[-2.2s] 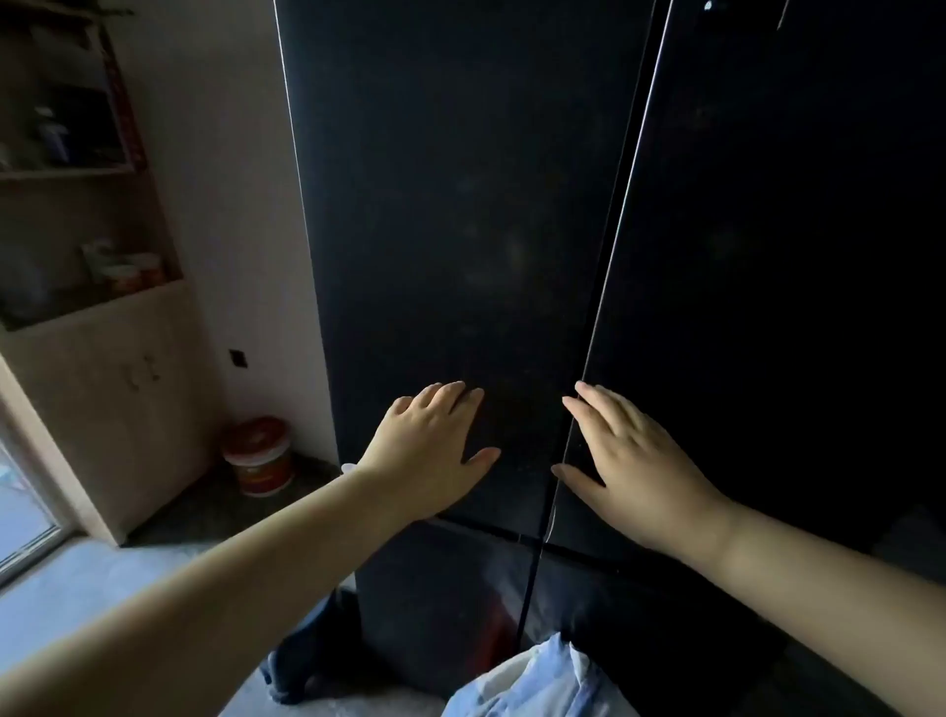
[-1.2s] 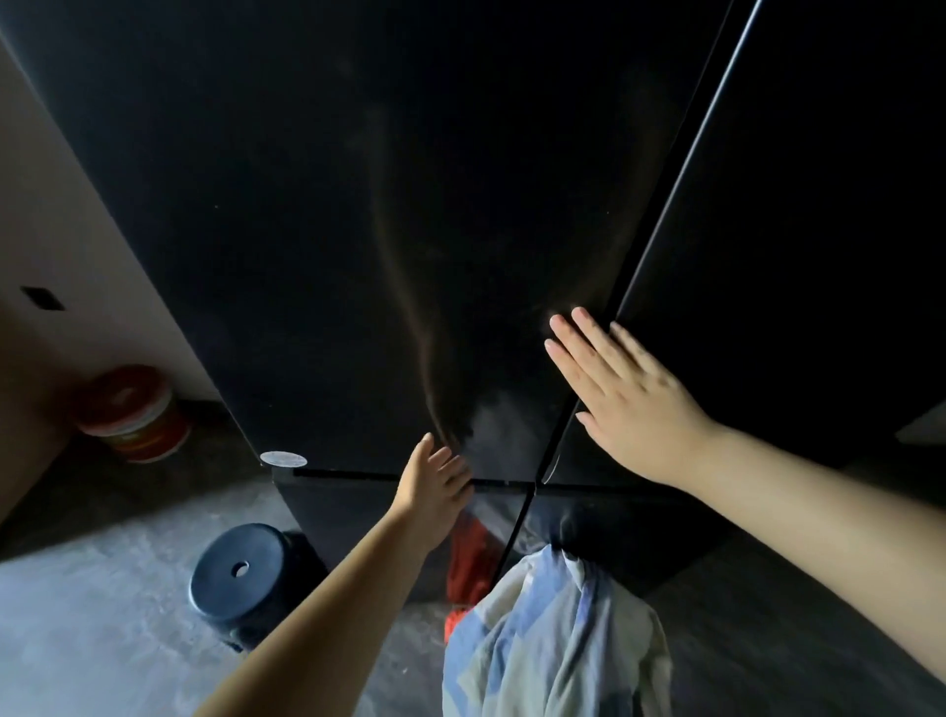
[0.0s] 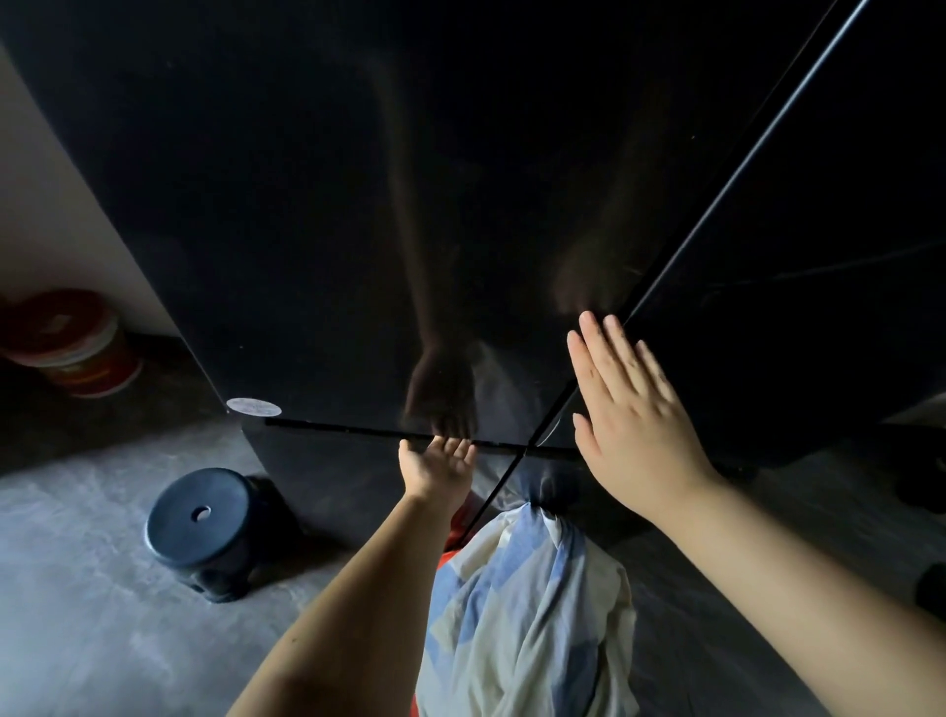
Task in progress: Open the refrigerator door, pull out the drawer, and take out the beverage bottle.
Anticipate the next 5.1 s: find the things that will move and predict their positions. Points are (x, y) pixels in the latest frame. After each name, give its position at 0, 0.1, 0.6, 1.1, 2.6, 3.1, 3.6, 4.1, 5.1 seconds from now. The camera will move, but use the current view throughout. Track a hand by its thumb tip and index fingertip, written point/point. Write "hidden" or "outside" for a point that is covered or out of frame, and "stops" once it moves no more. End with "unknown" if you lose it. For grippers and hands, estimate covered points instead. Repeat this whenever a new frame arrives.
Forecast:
black upper-left refrigerator door: (392, 185) (393, 201) (428, 235) (489, 250) hidden hidden hidden outside (6, 220)
left hand: (415, 434)/(448, 441) (414, 439)/(447, 442) (402, 471)/(443, 470) (409, 461)/(433, 466) outside/(533, 668) outside outside outside (303, 455)/(251, 395)
right hand: (583, 409)/(583, 331) (588, 407)/(590, 328) (594, 466)/(585, 396) (582, 457)/(628, 366) outside/(570, 711) outside/(315, 671) outside (156, 634)/(57, 565) (354, 417)/(343, 348)

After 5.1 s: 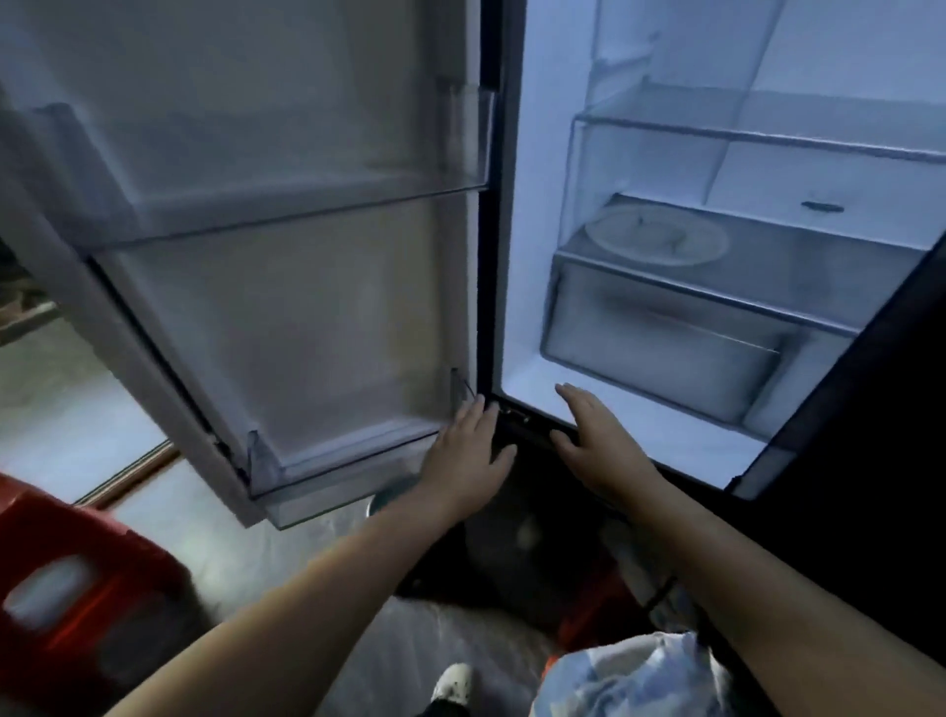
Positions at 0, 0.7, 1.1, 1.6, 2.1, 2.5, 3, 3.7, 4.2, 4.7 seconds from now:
clear-fronted refrigerator drawer: (661, 343) (661, 343) (652, 340) (649, 342) (643, 362) (638, 365) (641, 350) (635, 359) (631, 376) (631, 376)
left hand: (513, 438)/(493, 392) (586, 293)/(607, 318) (573, 298)/(609, 303) (561, 307)/(598, 323) (539, 348)/(580, 360) (535, 361)/(569, 366) (604, 322)/(610, 317) (624, 335)/(624, 347) (639, 384)/(668, 352) (635, 404)/(668, 371)
right hand: (552, 428)/(558, 379) (749, 336)/(740, 343) (766, 344)/(738, 344) (770, 367)/(735, 370) (762, 423)/(728, 416) (764, 437)/(719, 428) (710, 372)/(704, 359) (693, 379)/(693, 387) (702, 361)/(699, 374) (707, 370)/(700, 386)

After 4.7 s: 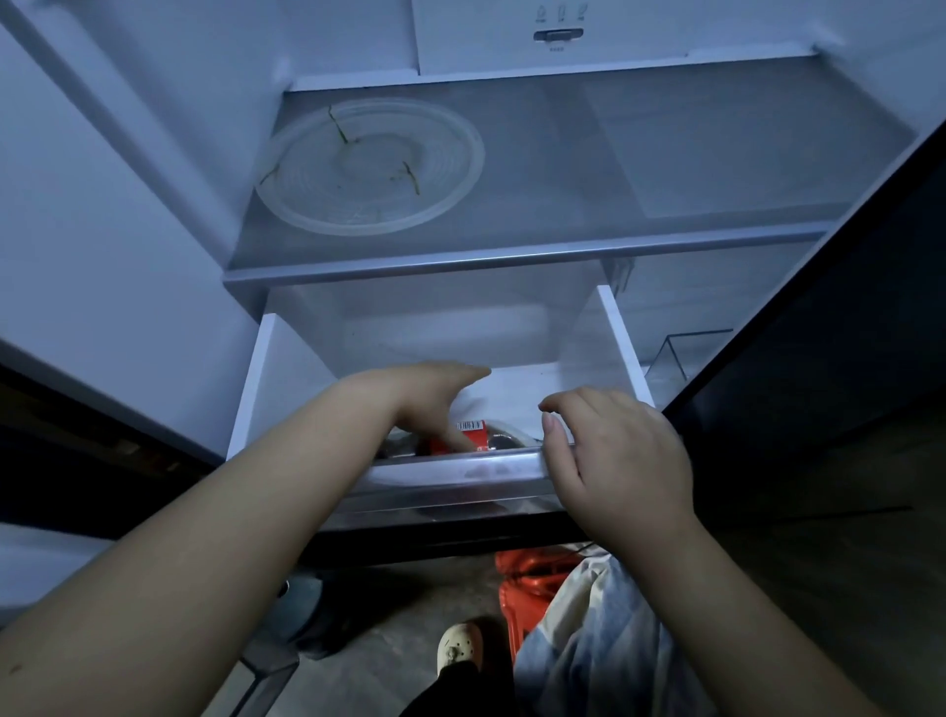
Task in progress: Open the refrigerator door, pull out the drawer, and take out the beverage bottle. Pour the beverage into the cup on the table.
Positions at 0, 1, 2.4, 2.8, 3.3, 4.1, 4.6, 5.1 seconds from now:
cola bottle with red label: (458, 439) (458, 445) (447, 354) hidden hidden hidden hidden hidden
yellow bottle cap: hidden (548, 445) (510, 150) outside hidden hidden hidden hidden
left hand: (476, 451)/(489, 362) (465, 476)/(480, 420) (490, 387)/(440, 258) (481, 527)/(209, 296) unknown
right hand: (555, 412)/(550, 419) (549, 413)/(544, 416) (554, 416)/(553, 406) (538, 427)/(541, 365) unknown

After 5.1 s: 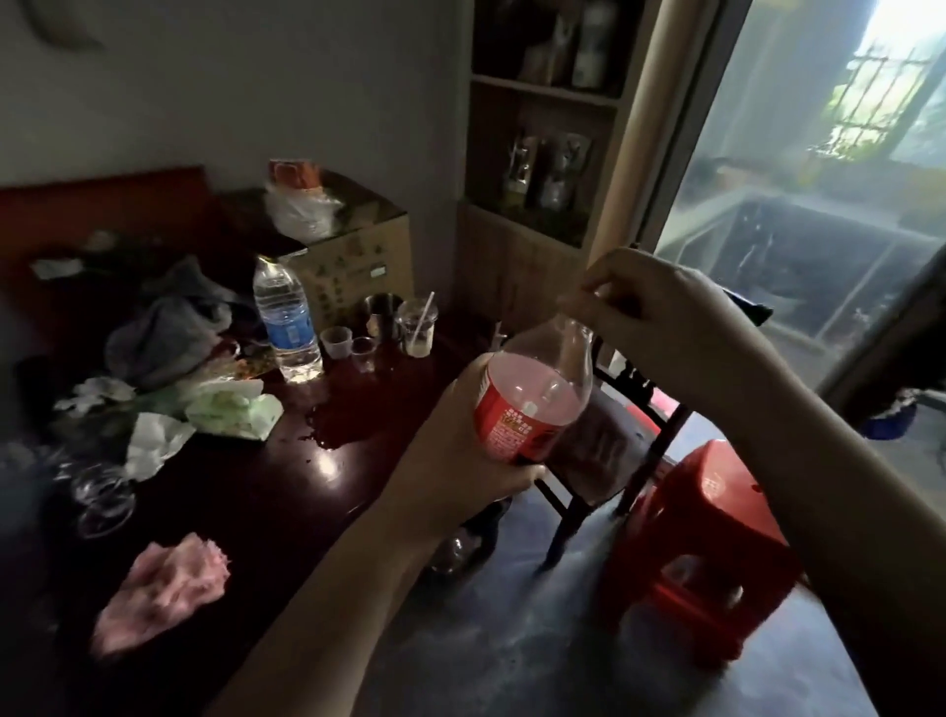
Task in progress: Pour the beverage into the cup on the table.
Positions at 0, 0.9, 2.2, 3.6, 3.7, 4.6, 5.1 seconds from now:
cola bottle with red label: (522, 414) (382, 358) (349, 343) (344, 332) (344, 333) (347, 335) (351, 336)
yellow bottle cap: (588, 300) (404, 280) (367, 292) (369, 278) stops
left hand: (541, 479)/(519, 362) (399, 396)/(377, 330) (365, 366)/(341, 316) (359, 353)/(326, 307) (359, 353)/(327, 308) (362, 354)/(332, 314) (367, 353)/(334, 315)
right hand: (557, 298)/(573, 305) (392, 282)/(400, 280) (359, 291)/(373, 294) (359, 271)/(365, 278) (362, 276)/(359, 273) (368, 280)/(362, 271) (376, 288)/(362, 267)

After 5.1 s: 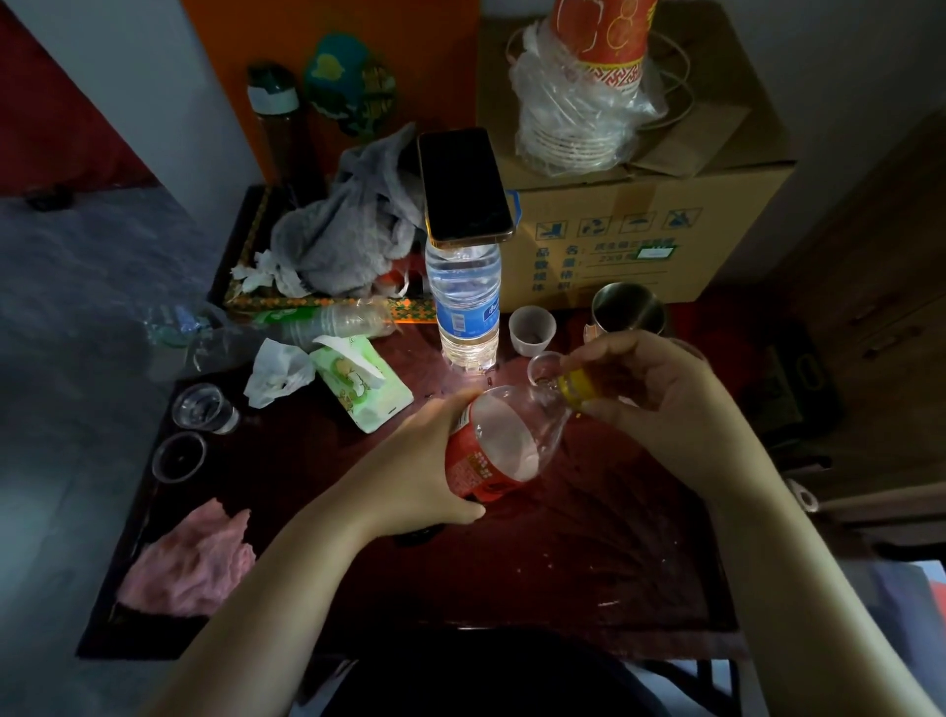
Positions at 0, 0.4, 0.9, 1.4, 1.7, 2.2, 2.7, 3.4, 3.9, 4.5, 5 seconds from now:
cola bottle with red label: (488, 451) (498, 460) (495, 455) (487, 442) (477, 424) (470, 417) (475, 412) (477, 409) (467, 419) (487, 430) (490, 464)
yellow bottle cap: (576, 387) (591, 394) (587, 381) (613, 369) (626, 399) (611, 434) (622, 436) (626, 434) (625, 435) (626, 411) (562, 377)
left hand: (489, 508)/(489, 385) (491, 518)/(511, 402) (492, 511)/(506, 388) (488, 499)/(492, 382) (483, 472)/(476, 375) (481, 456)/(473, 376) (486, 453)/(473, 372) (485, 449)/(470, 375) (476, 466)/(462, 389) (493, 482)/(482, 380) (506, 520)/(474, 408)
right hand: (576, 409)/(572, 358) (594, 414)/(584, 367) (570, 384)/(571, 345) (608, 384)/(600, 351) (619, 408)/(621, 385) (604, 444)/(604, 419) (614, 444)/(617, 420) (620, 442)/(621, 417) (620, 444)/(620, 419) (619, 422)/(619, 392) (560, 390)/(551, 355)

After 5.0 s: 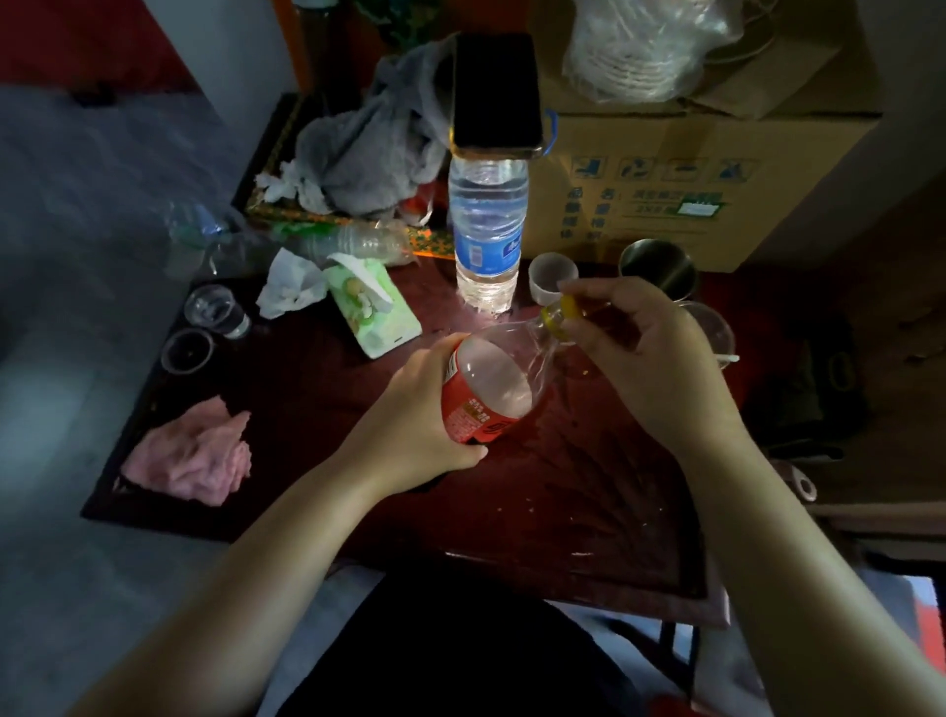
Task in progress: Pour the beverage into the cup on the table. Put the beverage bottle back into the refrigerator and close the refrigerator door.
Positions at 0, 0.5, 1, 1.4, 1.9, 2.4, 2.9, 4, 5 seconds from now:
cola bottle with red label: (482, 393) (393, 470) outside outside hidden hidden hidden hidden hidden
yellow bottle cap: (568, 308) (438, 389) outside hidden hidden hidden hidden hidden hidden
left hand: (489, 450)/(474, 335) (411, 528)/(376, 412) outside unknown
right hand: (563, 322)/(560, 284) (446, 403)/(411, 366) outside unknown

